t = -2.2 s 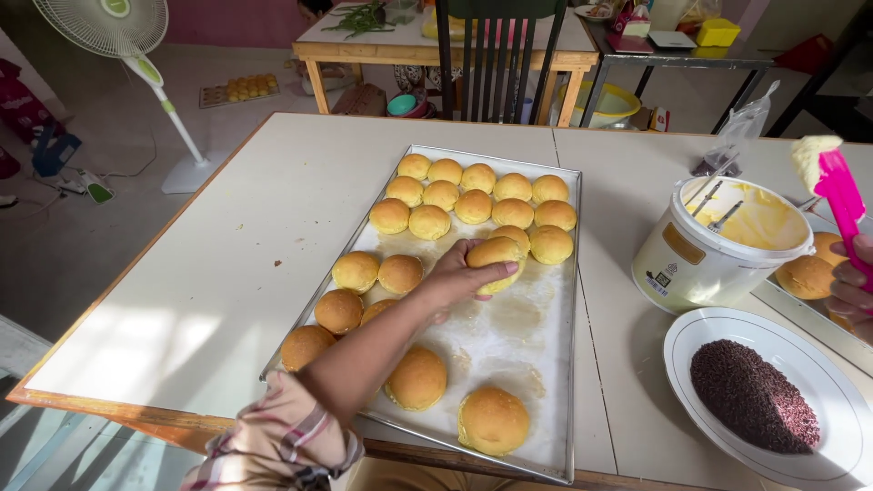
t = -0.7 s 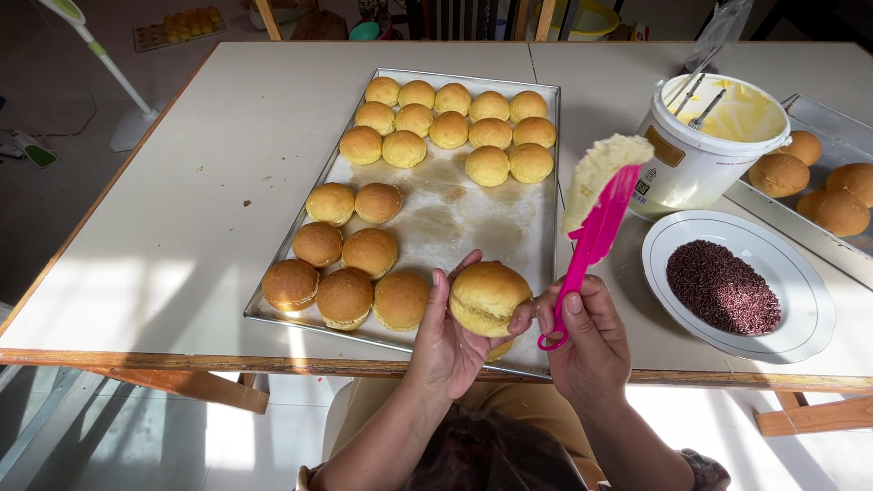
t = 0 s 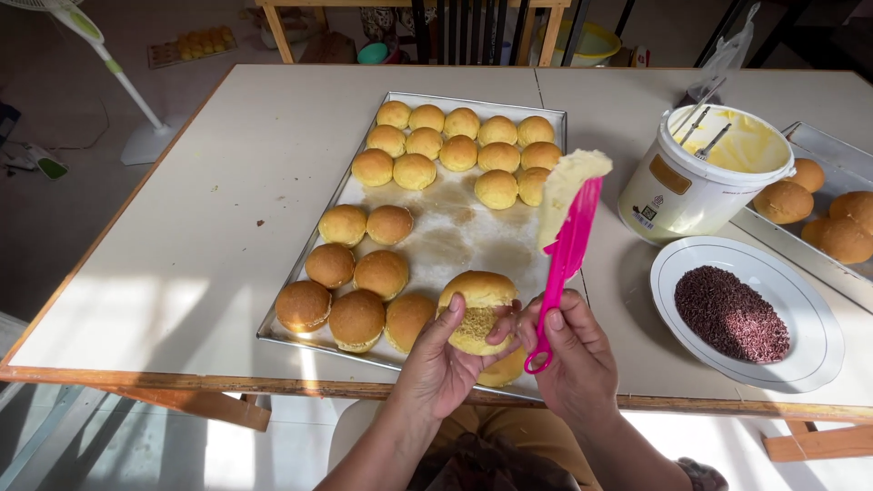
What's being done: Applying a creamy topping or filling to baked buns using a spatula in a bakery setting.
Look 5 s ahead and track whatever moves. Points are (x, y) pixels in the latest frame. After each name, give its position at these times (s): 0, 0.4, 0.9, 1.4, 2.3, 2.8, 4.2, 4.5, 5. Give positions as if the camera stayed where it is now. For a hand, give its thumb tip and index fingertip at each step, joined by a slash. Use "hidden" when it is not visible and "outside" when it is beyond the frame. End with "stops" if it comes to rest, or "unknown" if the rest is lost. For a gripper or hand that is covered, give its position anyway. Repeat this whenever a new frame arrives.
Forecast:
pink spatula: (567, 245) (562, 310) (500, 330) (479, 341) (470, 330) (461, 329) (629, 273) (628, 282) (611, 298)
golden sliced bun: (479, 311) (434, 298) (444, 324) (441, 327) (422, 314) (421, 315) (450, 269) (469, 277) (460, 285)
left hand: (460, 295)/(506, 300) (414, 290)/(417, 261) (390, 307)/(425, 273) (396, 303)/(410, 275) (368, 300)/(369, 270) (361, 301)/(374, 268) (442, 236)/(444, 241) (488, 255)/(476, 246) (485, 283)/(475, 264)
right hand: (552, 317)/(534, 311) (596, 369)/(584, 340) (552, 341)/(530, 325) (552, 360)/(518, 336) (553, 359)/(522, 339) (531, 350)/(492, 324) (671, 336)/(666, 309) (649, 338)/(644, 318) (635, 356)/(630, 332)

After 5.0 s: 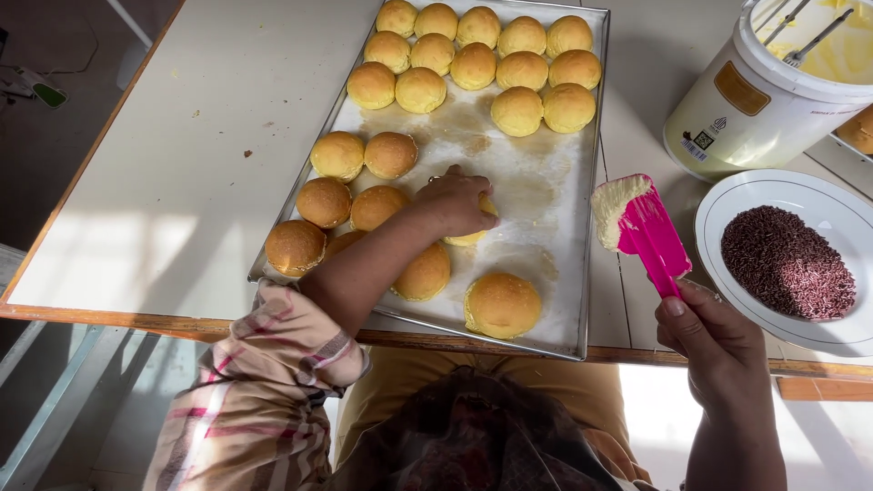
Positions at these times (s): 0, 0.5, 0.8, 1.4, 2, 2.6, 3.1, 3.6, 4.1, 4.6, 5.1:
pink spatula: (651, 241) (656, 248) (682, 242) (719, 226) (713, 218) (782, 237) (658, 264) (657, 288) (569, 325) (539, 343) (553, 343)
golden sliced bun: (471, 222) (454, 233) (447, 226) stops
golden sliced bun: (502, 304) (502, 304) (515, 305) (473, 284) (473, 284) (473, 284) (473, 284) hidden hidden hidden hidden
golden sliced bun: (517, 110) (517, 110) (517, 110) (517, 110) (522, 103) (592, 297) (543, 295) (516, 283) (504, 304) (490, 314) (493, 316)
left hand: (499, 222)/(488, 199) (488, 239)/(477, 191) (543, 342)/(555, 301) (536, 159)/(515, 123) (539, 124)/(509, 84) (586, 322)/(589, 244) (519, 273)/(530, 237) (494, 274)/(508, 230) (483, 296)/(497, 235) (456, 271)/(466, 236) (454, 269)/(484, 247)
right hand: (673, 310)/(669, 282) (678, 317)/(675, 291) (695, 317)/(696, 284) (710, 303)/(717, 276) (701, 285)/(681, 262) (711, 313)/(692, 285) (630, 338)/(607, 318) (661, 351)/(636, 342) (679, 344)/(642, 320) (631, 372)/(591, 350) (689, 365)/(627, 342)

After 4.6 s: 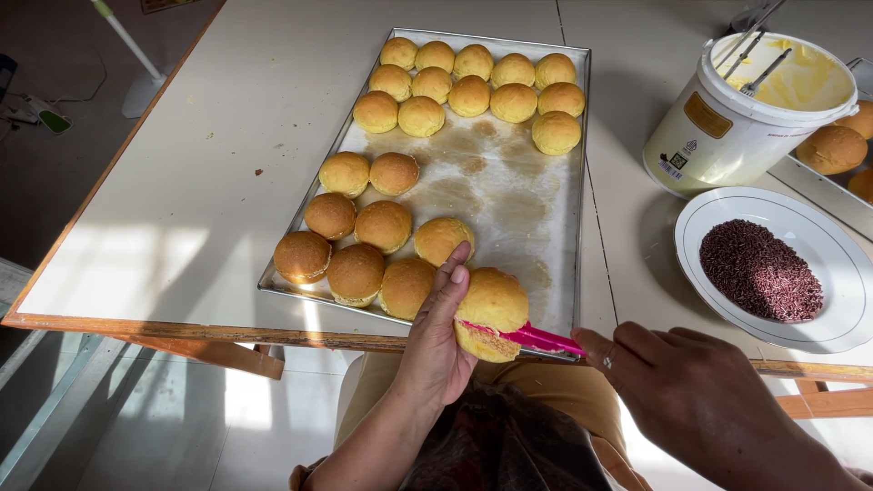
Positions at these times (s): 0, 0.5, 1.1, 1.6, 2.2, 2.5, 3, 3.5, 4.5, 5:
pink spatula: (535, 337) (548, 334) (540, 327) (527, 329) (521, 322) (518, 321) (521, 325) (510, 312) (647, 217) (637, 217)
golden sliced bun: (490, 312) (492, 314) (485, 300) (473, 290) (455, 277) (439, 273) (434, 277) (435, 269) (525, 259) (456, 185)
left hand: (459, 271)/(467, 243) (458, 269)/(483, 252) (462, 273)/(451, 238) (465, 269)/(438, 231) (451, 263)/(411, 222) (418, 250)/(392, 223) (404, 249)/(395, 225) (421, 251)/(392, 219) (535, 257)/(530, 223) (465, 172)/(457, 155)
right hand: (618, 361)/(582, 340) (668, 349)/(614, 330) (636, 363)/(589, 323) (643, 369)/(589, 337) (629, 363)/(588, 331) (612, 355)/(573, 323) (615, 355)/(573, 331) (617, 346)/(560, 322) (627, 284)/(618, 250) (627, 269)/(619, 244)

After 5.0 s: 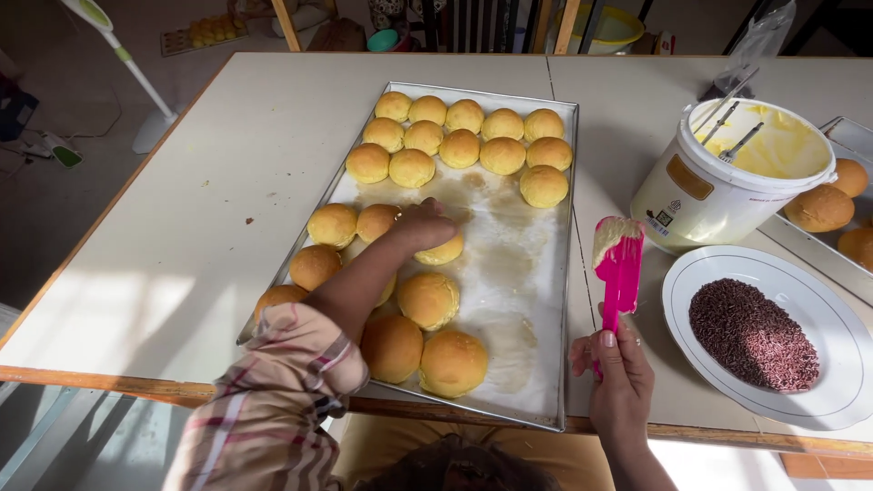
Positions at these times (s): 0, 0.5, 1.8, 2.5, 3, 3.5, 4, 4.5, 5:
pink spatula: (615, 282) (639, 283) (748, 323) (639, 365) (634, 364) (630, 338) (540, 390) (497, 392) (498, 431)
golden sliced bun: (543, 185) (543, 185) (567, 342) (500, 368) (501, 366) (500, 377) (459, 353) (451, 365) (442, 367)
left hand: (446, 229)/(440, 210) (468, 238)/(462, 204) (565, 341)/(572, 288) (460, 332)/(494, 321) (472, 352)/(483, 312) (482, 363)/(499, 332) (443, 344)/(449, 305) (433, 359)/(448, 310) (430, 359)/(433, 311)
right hand: (607, 337)/(599, 309) (623, 338)/(617, 308) (679, 394)/(669, 356) (602, 443)/(582, 403) (601, 436)/(578, 397) (597, 414)/(575, 380) (613, 448)/(588, 409) (578, 443)/(546, 403) outside/(560, 447)

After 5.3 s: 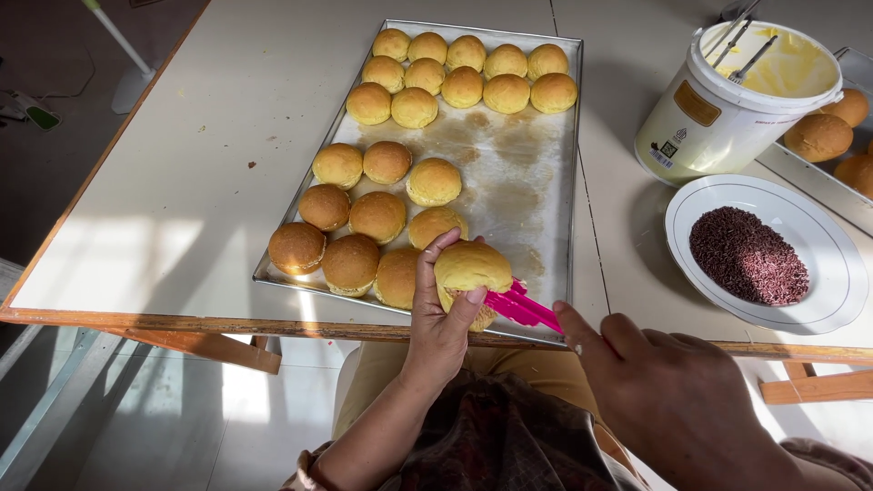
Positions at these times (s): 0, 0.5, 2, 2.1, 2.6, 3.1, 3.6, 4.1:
pink spatula: (525, 307) (519, 305) (489, 325) (505, 336) (514, 339) (547, 313) (630, 238) (659, 238)
golden sliced bun: (472, 281) (458, 277) (447, 275) (443, 272) (428, 265) (425, 272) (508, 303) (550, 315)
left hand: (480, 287)/(458, 236) (458, 281)/(438, 234) (425, 266)/(427, 226) (424, 262)/(421, 228) (413, 264)/(396, 226) (397, 279)/(401, 221) (466, 303)/(497, 254) (560, 299)/(556, 265)
right hand: (621, 358)/(562, 306) (612, 358)/(563, 309) (570, 380)/(546, 343) (587, 390)/(566, 353) (592, 398)/(571, 352) (612, 345)/(583, 315) (639, 316)/(615, 281) (649, 305)/(632, 272)

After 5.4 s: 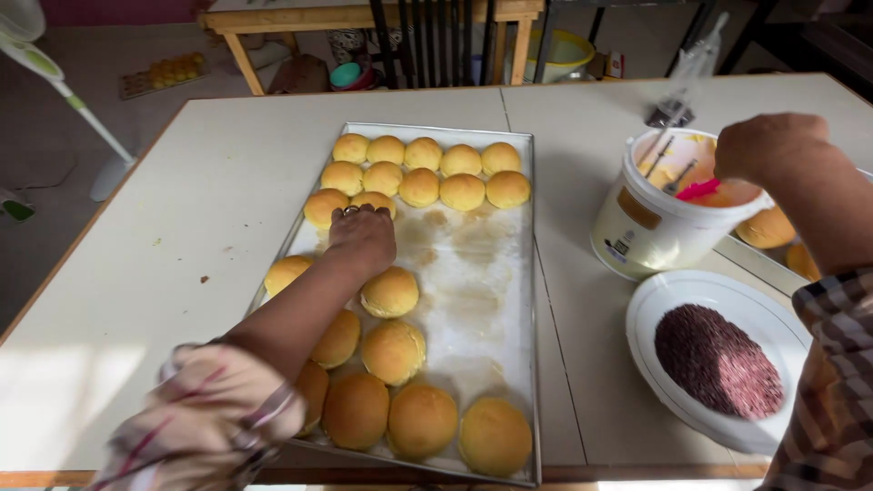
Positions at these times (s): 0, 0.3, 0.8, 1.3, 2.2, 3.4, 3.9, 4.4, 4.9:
pink spatula: (701, 188) (696, 195) (746, 180) (832, 141) (564, 401) (433, 463) (434, 471) (413, 450) (400, 470)
golden sliced bun: (372, 206) (374, 208) (380, 219) (420, 211) (445, 416) (398, 420) (392, 419) (375, 393) (366, 387)
left hand: (377, 240)/(381, 232) (399, 221)/(369, 190) (396, 238)/(368, 208) (428, 210)/(410, 196) (419, 407)/(440, 361) (335, 401)/(365, 354) (336, 390)/(359, 354) (308, 385)/(326, 347) (294, 385)/(309, 348)
right hand: (727, 169)/(741, 164) (709, 192)/(717, 185) (789, 182)/(811, 201) (854, 203)/(831, 208) outside/(551, 476) outside/(469, 462) outside/(501, 477) outside/(474, 470) outside

